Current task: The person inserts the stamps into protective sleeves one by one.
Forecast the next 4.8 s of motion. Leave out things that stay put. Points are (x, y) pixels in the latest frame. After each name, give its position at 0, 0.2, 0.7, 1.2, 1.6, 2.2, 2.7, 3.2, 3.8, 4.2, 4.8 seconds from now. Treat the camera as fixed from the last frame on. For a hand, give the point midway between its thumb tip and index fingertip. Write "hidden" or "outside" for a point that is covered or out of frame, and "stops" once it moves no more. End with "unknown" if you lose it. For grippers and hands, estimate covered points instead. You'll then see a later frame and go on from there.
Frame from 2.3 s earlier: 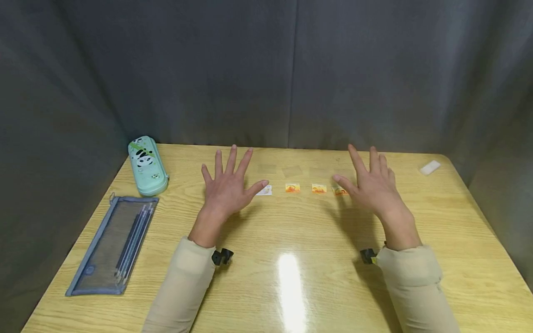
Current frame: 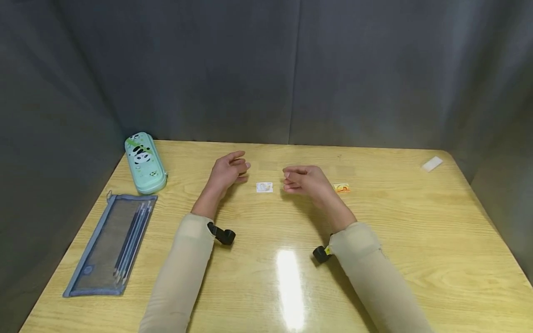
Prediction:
white stamp: (265, 187) (265, 187) (265, 187) (265, 187) (263, 189) (282, 177) (302, 167) (306, 165) (308, 160) (305, 158) (300, 158)
clear plastic stamp sleeve: (266, 167) (266, 167) (266, 167) (266, 167) (267, 167) (262, 156) (276, 157) (281, 162) stops
left hand: (249, 158) (252, 159) (259, 160) (263, 163) (262, 167) (261, 161) (273, 163) (278, 165) (280, 161) stops
right hand: (285, 173) (278, 174) (269, 176) (266, 184) (269, 186) (286, 174) (305, 162) (309, 160) (310, 158) (309, 157) (304, 158)

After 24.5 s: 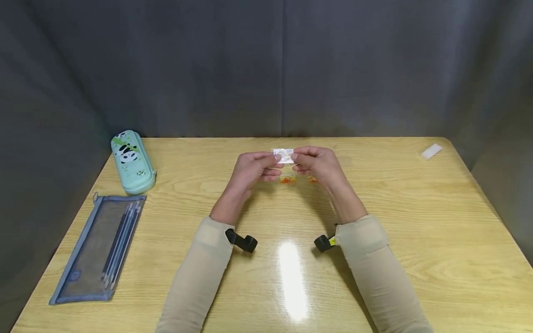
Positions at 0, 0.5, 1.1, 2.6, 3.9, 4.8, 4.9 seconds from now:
white stamp: (284, 156) (280, 154) (278, 154) (254, 163) hidden hidden hidden
clear plastic stamp sleeve: (283, 156) (279, 154) (277, 154) (253, 163) hidden hidden hidden
left hand: (280, 157) (277, 156) (269, 153) (248, 162) (279, 160) stops
right hand: (292, 155) (289, 151) (286, 153) (291, 157) (289, 174) stops

